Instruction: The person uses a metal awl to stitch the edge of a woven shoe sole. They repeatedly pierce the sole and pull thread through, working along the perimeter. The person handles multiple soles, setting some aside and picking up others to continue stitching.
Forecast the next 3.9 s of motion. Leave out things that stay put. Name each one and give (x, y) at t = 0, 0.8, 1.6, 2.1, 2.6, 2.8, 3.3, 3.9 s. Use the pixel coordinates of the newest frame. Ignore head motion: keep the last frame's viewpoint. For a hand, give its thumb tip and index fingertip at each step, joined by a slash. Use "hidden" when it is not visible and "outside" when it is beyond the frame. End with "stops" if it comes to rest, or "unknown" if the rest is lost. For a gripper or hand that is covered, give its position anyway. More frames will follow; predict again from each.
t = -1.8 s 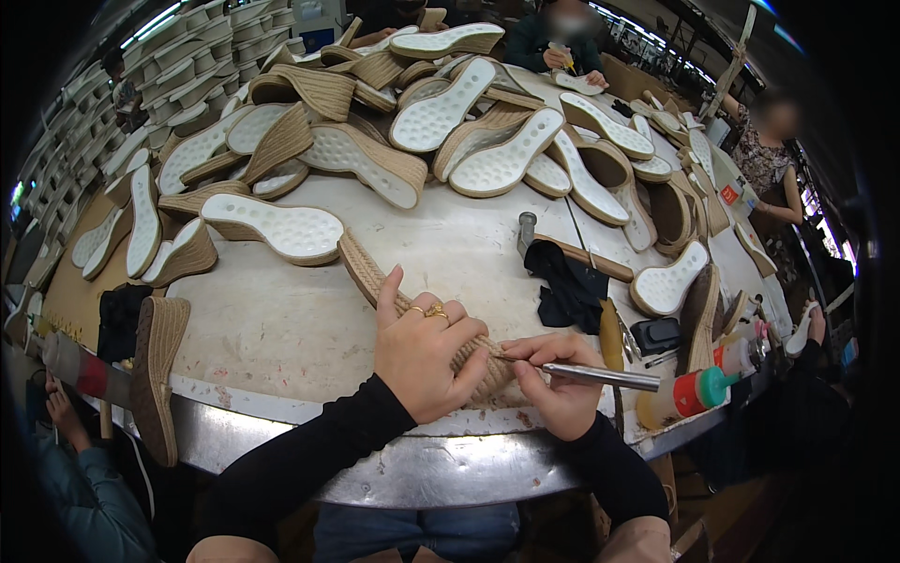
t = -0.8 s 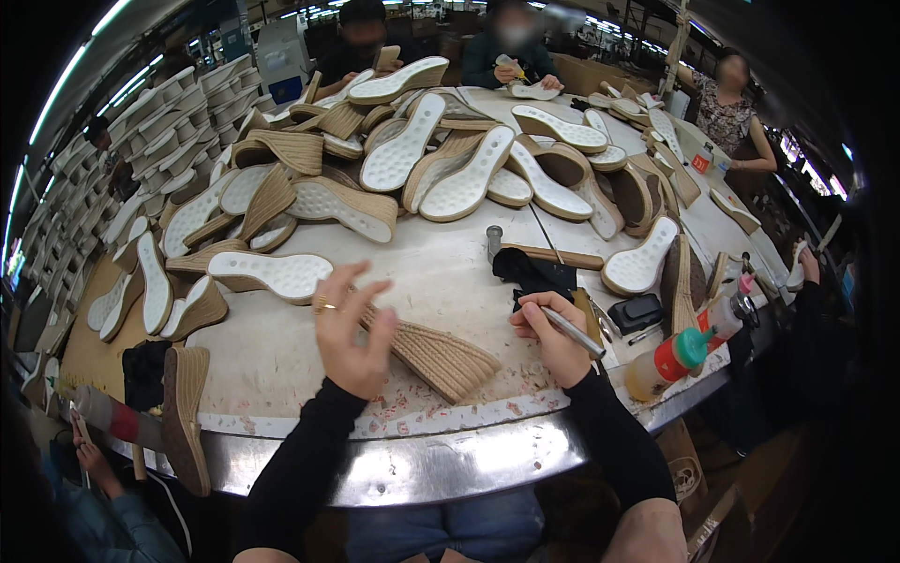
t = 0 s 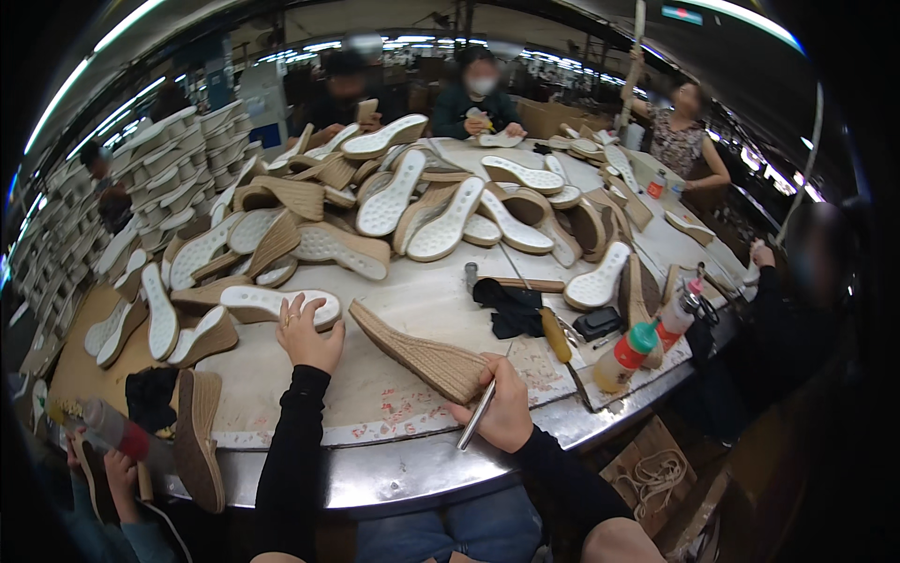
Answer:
metal awl: (478, 412) (777, 527) (750, 457) (522, 337) (487, 338) (498, 329) (494, 348) (467, 368)
woven wedge shoe sole: (342, 248) (329, 246) (400, 323) (382, 341) (388, 355) stops
left hand: (338, 325)/(323, 304) (352, 263)/(314, 240) (375, 352)/(363, 304) (388, 390)/(379, 337) (376, 377)/(384, 354) (384, 375)/(384, 352) (380, 358)/(383, 356) (381, 368)/(387, 361)

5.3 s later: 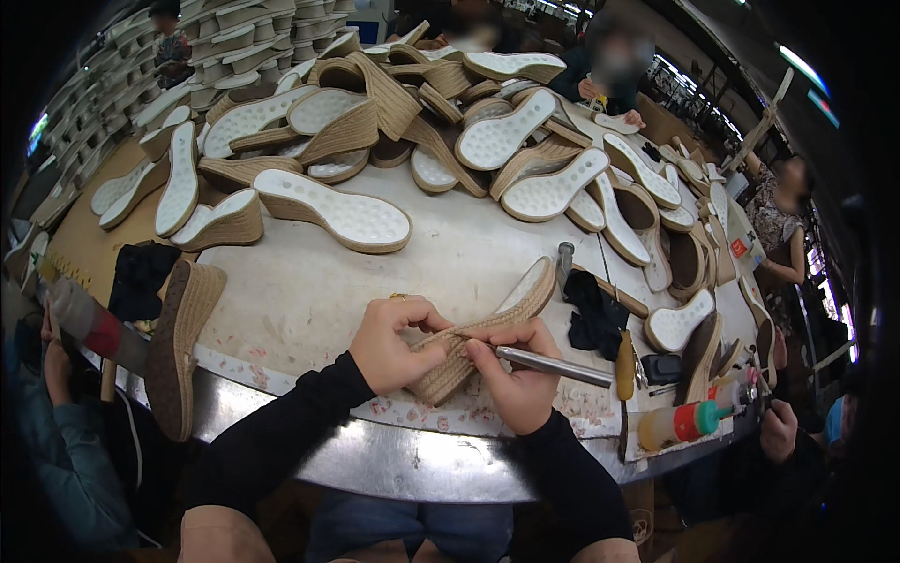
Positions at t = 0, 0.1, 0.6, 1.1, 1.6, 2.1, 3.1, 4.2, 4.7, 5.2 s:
metal awl: (546, 365) (557, 359) (546, 365) (548, 359) (549, 357) (551, 350) (549, 314) (549, 314) (597, 312) (550, 333)
right hand: (473, 347)/(495, 341) (481, 346)/(506, 336) (469, 355)/(496, 346) (470, 353)/(497, 342) (469, 349)/(495, 341) (470, 350)/(495, 338) (471, 333)/(502, 312) (470, 333)/(506, 309) (539, 312)/(560, 297) (479, 343)/(515, 317)

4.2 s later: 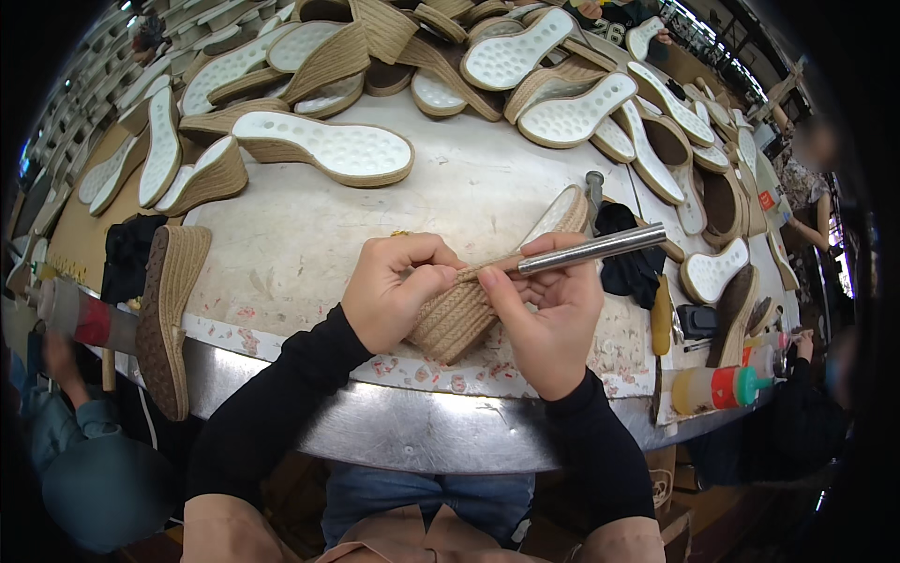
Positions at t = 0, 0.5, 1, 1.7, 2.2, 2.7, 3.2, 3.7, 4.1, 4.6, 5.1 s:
metal awl: (584, 252) (641, 252) (585, 276) (605, 262) (593, 262) (586, 255) (595, 258) (600, 258) (595, 256) stops
left hand: (450, 280)/(454, 277) (449, 290)/(452, 284) (444, 305)/(466, 282) (461, 301)/(468, 289) (464, 304)/(478, 278) (461, 295)/(479, 277) (463, 295)/(481, 278) (461, 297)/(471, 284) (470, 300)/(475, 282) stops
right hand: (488, 275)/(530, 246) (571, 249)/(596, 232) (499, 287)/(542, 255) (522, 277)/(558, 240) (511, 280)/(550, 253) (503, 276)/(545, 249) (510, 279)/(558, 245) (519, 277)/(566, 243) (509, 276)/(557, 244) (519, 266)/(567, 234) (518, 265)/(569, 237)

